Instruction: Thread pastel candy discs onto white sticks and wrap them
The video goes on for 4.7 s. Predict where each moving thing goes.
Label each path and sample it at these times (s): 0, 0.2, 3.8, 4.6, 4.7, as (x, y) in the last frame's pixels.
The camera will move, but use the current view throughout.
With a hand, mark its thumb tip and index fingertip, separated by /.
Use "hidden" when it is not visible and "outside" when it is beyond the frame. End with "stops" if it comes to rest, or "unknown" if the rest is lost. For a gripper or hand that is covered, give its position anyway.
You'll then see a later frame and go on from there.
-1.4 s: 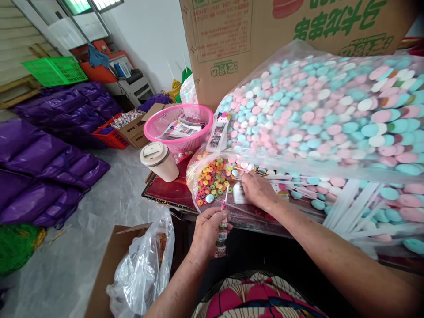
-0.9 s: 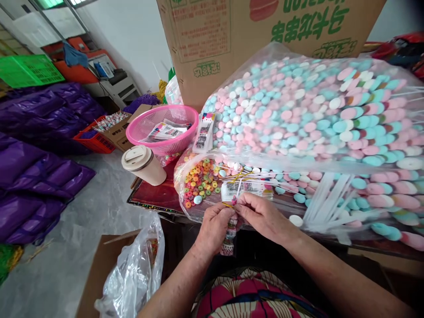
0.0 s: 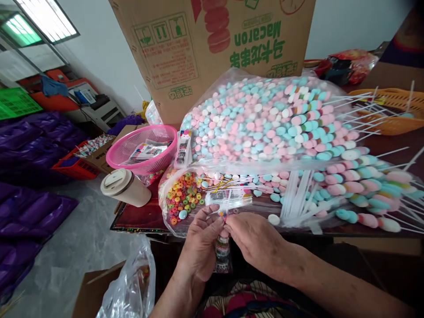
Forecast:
wrapped candy skewer: (223, 247) (217, 237) hidden hidden hidden
gold twist tie: (223, 218) (217, 203) hidden hidden hidden
clear printed candy wrapper: hidden hidden (238, 194) (242, 206) (241, 204)
left hand: (226, 218)/(218, 207) (222, 210)/(215, 204) (233, 194)/(228, 186) (236, 199)/(235, 201) (235, 195)/(238, 196)
right hand: (230, 224)/(230, 234) (226, 215)/(224, 219) (369, 263)/(361, 254) (257, 197)/(253, 192) (255, 194)/(250, 182)

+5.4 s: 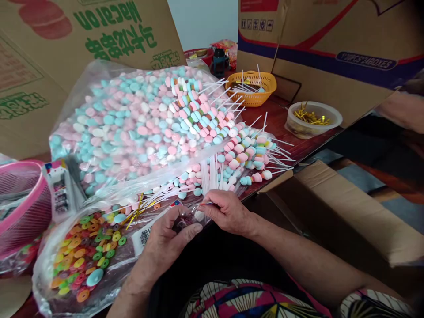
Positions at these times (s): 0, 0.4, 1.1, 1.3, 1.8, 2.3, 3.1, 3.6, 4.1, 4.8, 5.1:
pastel candy skewer: (256, 178) (258, 177) (227, 202) (223, 218) (218, 212) (223, 184) (201, 193) (207, 211) (206, 197) (209, 209) (209, 218)
clear printed candy wrapper: (184, 217) (195, 208) (183, 229) (182, 240) (180, 232) (170, 228) (161, 236) (166, 241) (163, 237) (173, 235) (174, 239)
left hand: (196, 222)/(195, 221) (192, 219)/(197, 222) (172, 241)/(181, 228) (173, 242)/(184, 232) (166, 243)/(173, 241) (159, 243)/(169, 238) (147, 258)/(158, 244) (149, 254)/(159, 256) (148, 254)/(160, 249) (159, 247)/(166, 239) (158, 254)/(166, 245)
right hand: (198, 209)/(209, 216) (276, 172)/(272, 174) (254, 194)/(243, 199) (248, 200)/(237, 206) (245, 199)/(235, 204) (241, 194)/(237, 195) (220, 200)/(217, 203) (237, 199)/(227, 202) (237, 195)/(226, 194) (239, 203)/(229, 206) (235, 209)/(229, 216)

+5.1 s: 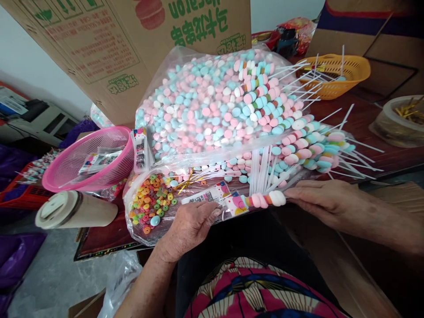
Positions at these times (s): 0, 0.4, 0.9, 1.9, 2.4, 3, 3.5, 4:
pastel candy skewer: (260, 201) (258, 164) (249, 166) (265, 183) (264, 186) (263, 190) (260, 201) (262, 206)
clear printed candy wrapper: (224, 208) (231, 206) (217, 202) (219, 205) (216, 206) (216, 205) (218, 209) (220, 216)
left hand: (214, 214)/(219, 211) (224, 208)/(229, 209) (212, 210)/(219, 208) (213, 210)/(223, 219) (208, 209)/(217, 212) (209, 210)/(219, 215) (212, 210)/(214, 220) (214, 216)/(217, 227)
right hand: (299, 197)/(286, 202) (254, 202)/(250, 196) (265, 189)/(270, 196) (314, 184)/(296, 182) unknown

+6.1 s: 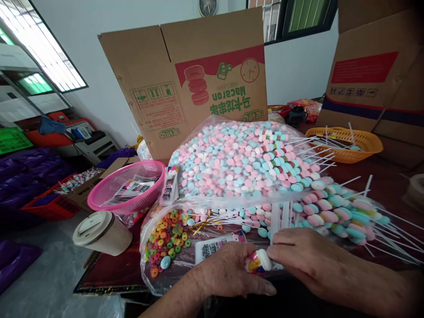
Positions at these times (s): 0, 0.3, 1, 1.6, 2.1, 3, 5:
pastel candy skewer: (257, 261) (251, 259) (238, 254) (215, 305) (187, 317) (174, 285) (193, 248)
clear printed candy wrapper: (250, 262) (249, 260) (240, 250) (215, 302) (187, 317) (174, 285) (193, 252)
left hand: (280, 299)/(268, 281) (275, 287)/(272, 267) (260, 271)/(258, 261) (221, 267)/(227, 282) (208, 273)/(213, 289) (179, 255)/(182, 263) unknown
right hand: (281, 256)/(281, 270) (279, 257)/(273, 266) (256, 244)/(234, 231) (220, 261)/(226, 277) (213, 272)/(200, 264) (212, 215)/(214, 221) (203, 279)/(212, 286)

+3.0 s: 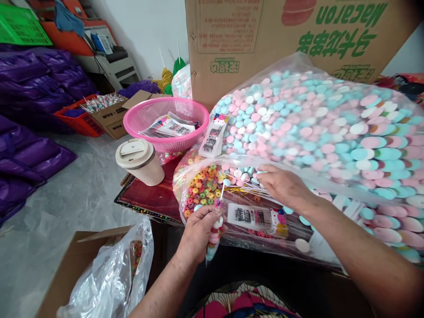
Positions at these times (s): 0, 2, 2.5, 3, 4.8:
pastel candy skewer: (215, 233) (264, 215) hidden hidden hidden
clear printed candy wrapper: (215, 233) (265, 219) hidden hidden hidden
clear printed candy wrapper: (255, 217) (255, 217) (255, 217) (255, 217) (321, 221)
right hand: (259, 182)/(256, 188) (269, 249)/(288, 263) (338, 273)/(326, 254) outside outside

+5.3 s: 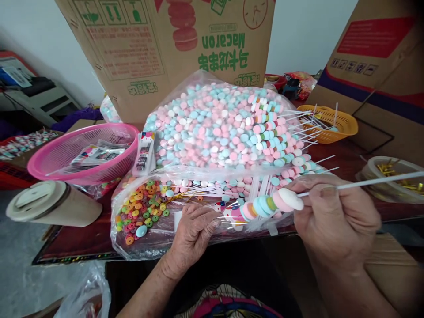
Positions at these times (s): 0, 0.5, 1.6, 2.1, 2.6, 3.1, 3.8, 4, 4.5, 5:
pastel candy skewer: (295, 198) (254, 206) (249, 208) (243, 221) (223, 210) (221, 211) (216, 210) (216, 210) (234, 199) (240, 201)
clear printed candy wrapper: (221, 218) (215, 220) (207, 239) (208, 266) (206, 225) (190, 220) (205, 230) (208, 232) (191, 226) (188, 224)
left hand: (215, 222)/(224, 218) (211, 222)/(218, 221) (224, 232)/(230, 219) (244, 249)/(243, 228) (217, 229)/(216, 194) (191, 220)/(185, 213) (203, 227)/(201, 219) (203, 236)/(201, 241) (179, 231)/(186, 230) (176, 229)/(182, 233)

